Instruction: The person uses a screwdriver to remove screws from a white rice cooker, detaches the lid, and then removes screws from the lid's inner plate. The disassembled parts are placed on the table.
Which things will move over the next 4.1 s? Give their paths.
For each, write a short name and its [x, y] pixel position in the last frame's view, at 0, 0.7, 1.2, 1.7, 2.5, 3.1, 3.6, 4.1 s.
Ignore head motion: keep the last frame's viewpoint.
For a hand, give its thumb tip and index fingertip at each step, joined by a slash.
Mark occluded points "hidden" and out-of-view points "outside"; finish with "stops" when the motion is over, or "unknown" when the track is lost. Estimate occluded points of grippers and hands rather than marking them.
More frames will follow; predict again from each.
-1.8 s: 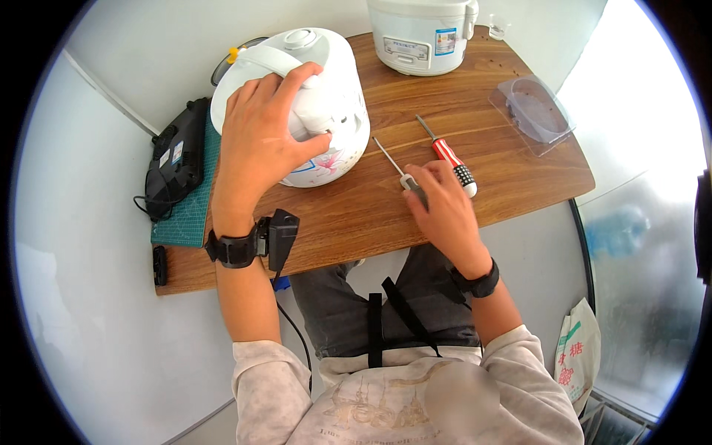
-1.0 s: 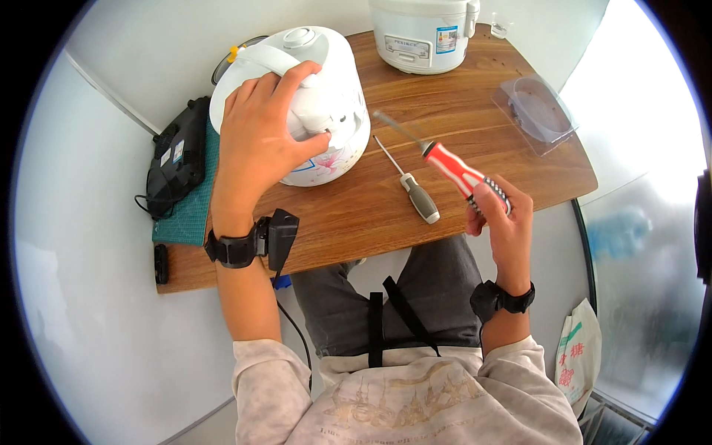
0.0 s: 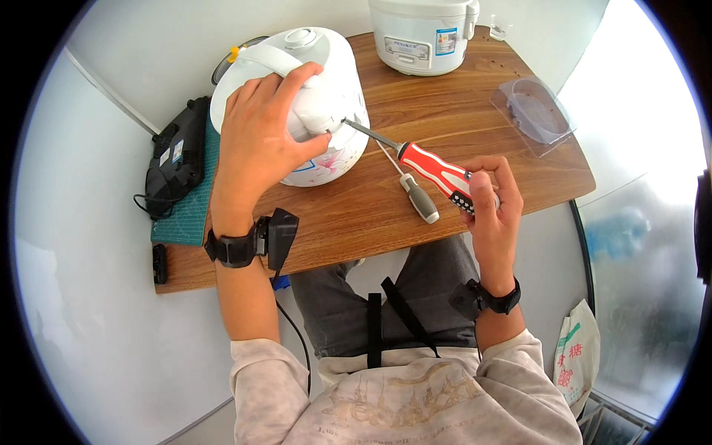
American flag handle screwdriver: [434, 169] [441, 165] [440, 167] [437, 171] [439, 173] [436, 174] [428, 179] [422, 186]
right hand: [462, 176]/[467, 173] [452, 186]/[487, 156] [451, 189]/[486, 154] [460, 188]/[477, 164] [453, 184]/[475, 159] [445, 190]/[466, 162] [433, 199]/[445, 176] [424, 198]/[436, 173]

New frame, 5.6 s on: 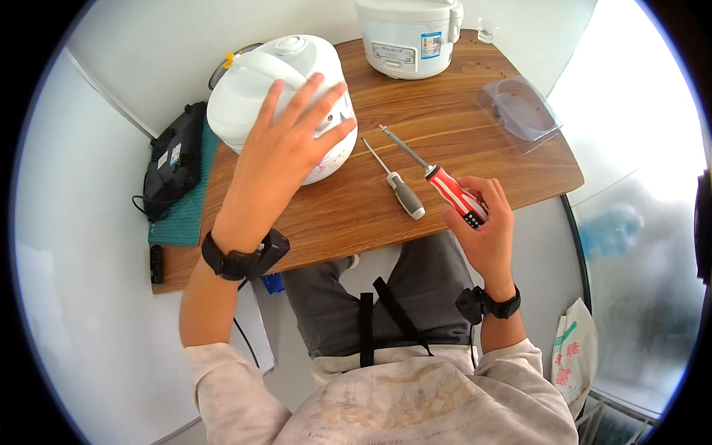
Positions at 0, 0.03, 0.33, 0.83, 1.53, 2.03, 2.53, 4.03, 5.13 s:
white floral rice cooker body: [311, 139] [311, 139] [308, 134] [305, 133] [306, 136] [306, 134] [306, 134] [306, 134] [287, 143]
American flag handle screwdriver: [451, 191] [451, 192] [457, 196] [470, 197] [472, 198] [482, 196] [518, 203] [502, 199] [444, 192]
white plastic hinge cover: hidden hidden hidden hidden hidden [387, 177] [443, 151] stops
small metal screw: [382, 127] [382, 127] [387, 129] [404, 129] [409, 127] [426, 127] [477, 131] hidden hidden
left hand: [308, 142]/[347, 115] [310, 142]/[349, 119] [316, 136]/[349, 118] [323, 129]/[342, 113] [310, 152]/[352, 121] [388, 187]/[389, 155] [439, 123]/[434, 139] [449, 148]/[442, 143] [229, 91]/[233, 81]
right hand: [447, 206]/[460, 183] [447, 207]/[459, 184] [452, 211]/[464, 189] [464, 213]/[475, 192] [467, 214]/[477, 194] [473, 211]/[482, 194] [509, 214]/[520, 199] [497, 211]/[507, 197] [453, 203]/[449, 199]

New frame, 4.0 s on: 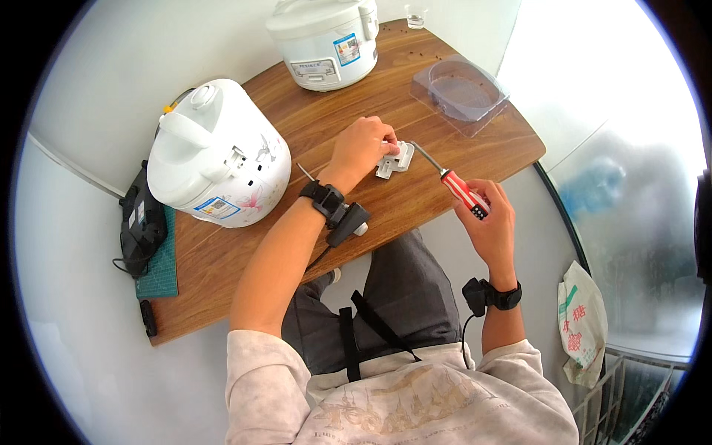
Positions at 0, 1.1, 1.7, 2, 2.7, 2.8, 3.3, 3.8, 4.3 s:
white floral rice cooker body: [236, 178] [231, 187] [227, 210] [235, 207] [212, 218] [212, 218] [212, 218] [212, 218] [217, 198]
round white rice cooker lid: [194, 140] [203, 132] [201, 150] [208, 142] [173, 115] [170, 108] [224, 74] [307, 35] [323, 28]
American flag handle screwdriver: [461, 190] [394, 198] [397, 217] [395, 217] [382, 204] [376, 201] [373, 210] stops
left hand: [398, 148]/[390, 145] [167, 152]/[172, 139] [157, 165]/[149, 153] [176, 151]/[172, 132] [127, 75]/[128, 40] [126, 58]/[128, 20] outside [194, 137]/[192, 112] [266, 184]/[244, 187]
right hand: [459, 203]/[468, 186] [406, 207]/[403, 203] [404, 226]/[409, 215] [403, 228]/[406, 218] [394, 211]/[396, 194] [390, 208]/[392, 191] [305, 141]/[319, 67] [314, 10]/[307, 3] [324, 6]/outside

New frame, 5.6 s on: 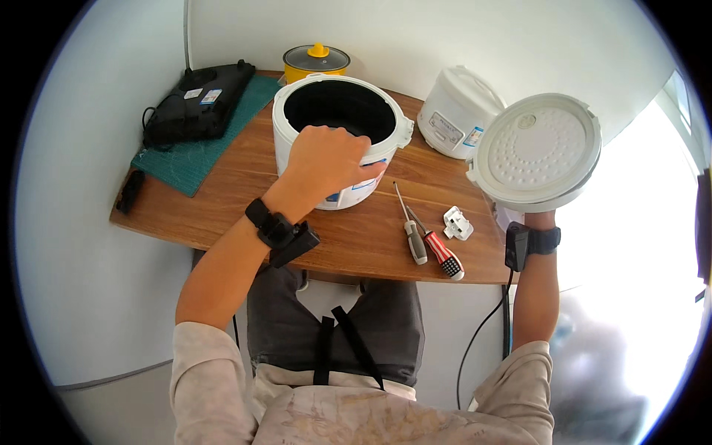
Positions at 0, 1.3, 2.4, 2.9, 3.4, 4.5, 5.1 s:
white floral rice cooker body: [337, 148] [350, 120] stops
round white rice cooker lid: [537, 151] [365, 264] [334, 258] [340, 244] [339, 238] [329, 219] [276, 247]
American flag handle screwdriver: [439, 250] [439, 250] [439, 250] [439, 250] [439, 250] [439, 250] [409, 268]
small round white steam valve: [527, 121] [527, 121] [527, 121] [314, 226] [307, 223] hidden hidden
left hand: [380, 171]/[353, 155] [340, 163]/[339, 134] [311, 211]/[321, 208] [307, 229]/[320, 192] [306, 227]/[318, 184] [296, 204]/[302, 163] [247, 207]/[256, 189]
right hand: [555, 140]/[556, 124] [381, 257]/[377, 233] [390, 242]/[369, 228] [368, 252]/[383, 222] [366, 244]/[384, 213] [365, 220]/[384, 191] [392, 259]/[400, 240]

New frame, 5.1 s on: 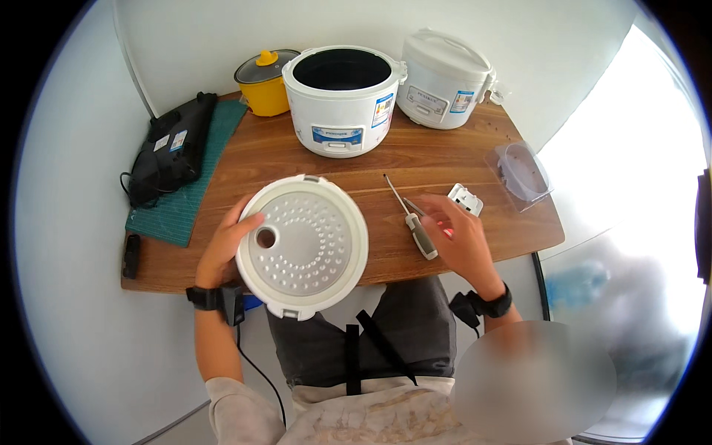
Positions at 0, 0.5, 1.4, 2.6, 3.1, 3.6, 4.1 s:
round white rice cooker lid: [301, 246] [280, 251] [278, 244] [259, 227] stops
American flag handle screwdriver: [442, 226] [445, 228] [447, 192] [455, 197] stops
small round white steam valve: hidden [327, 189] [327, 189] [323, 188] [378, 208] [391, 238] [426, 217]
left hand: [260, 214]/[264, 197] [238, 228]/[246, 214] [235, 224]/[243, 209] [213, 219]/[210, 204] [198, 240]/[180, 221] [385, 234]/[392, 226] [382, 244]/[378, 218]
right hand: [423, 220]/[424, 200] [445, 241]/[449, 219] [455, 207]/[454, 186] [324, 199]/[321, 176] [369, 204]/[391, 204] [395, 225]/[400, 234] [434, 215]/[433, 205]

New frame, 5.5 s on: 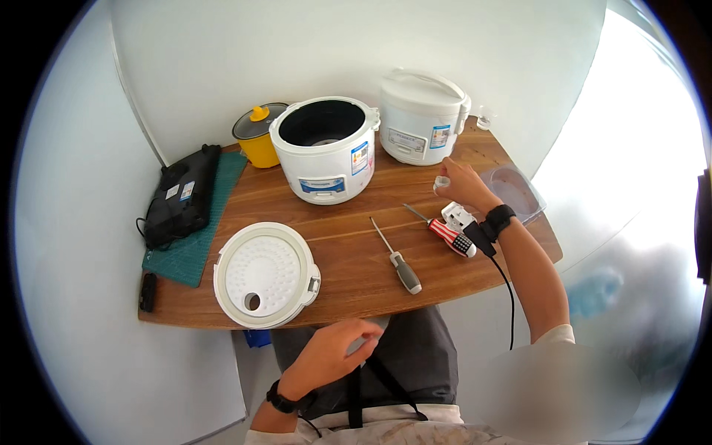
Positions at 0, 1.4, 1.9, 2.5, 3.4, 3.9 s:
gray handle screwdriver: [400, 265] [400, 265] [403, 264] [402, 323] [381, 329] [376, 317]
left hand: [372, 342]/[376, 331] [299, 325]/[299, 306] [286, 335]/[287, 320] [301, 315]/[299, 294] [304, 326]/[308, 296] [244, 277]/[233, 254]
right hand: [438, 190]/[443, 173] [458, 257]/[459, 234] [403, 284]/[413, 261] [405, 330]/[401, 307] [383, 334]/[383, 319] [378, 326]/[382, 311]

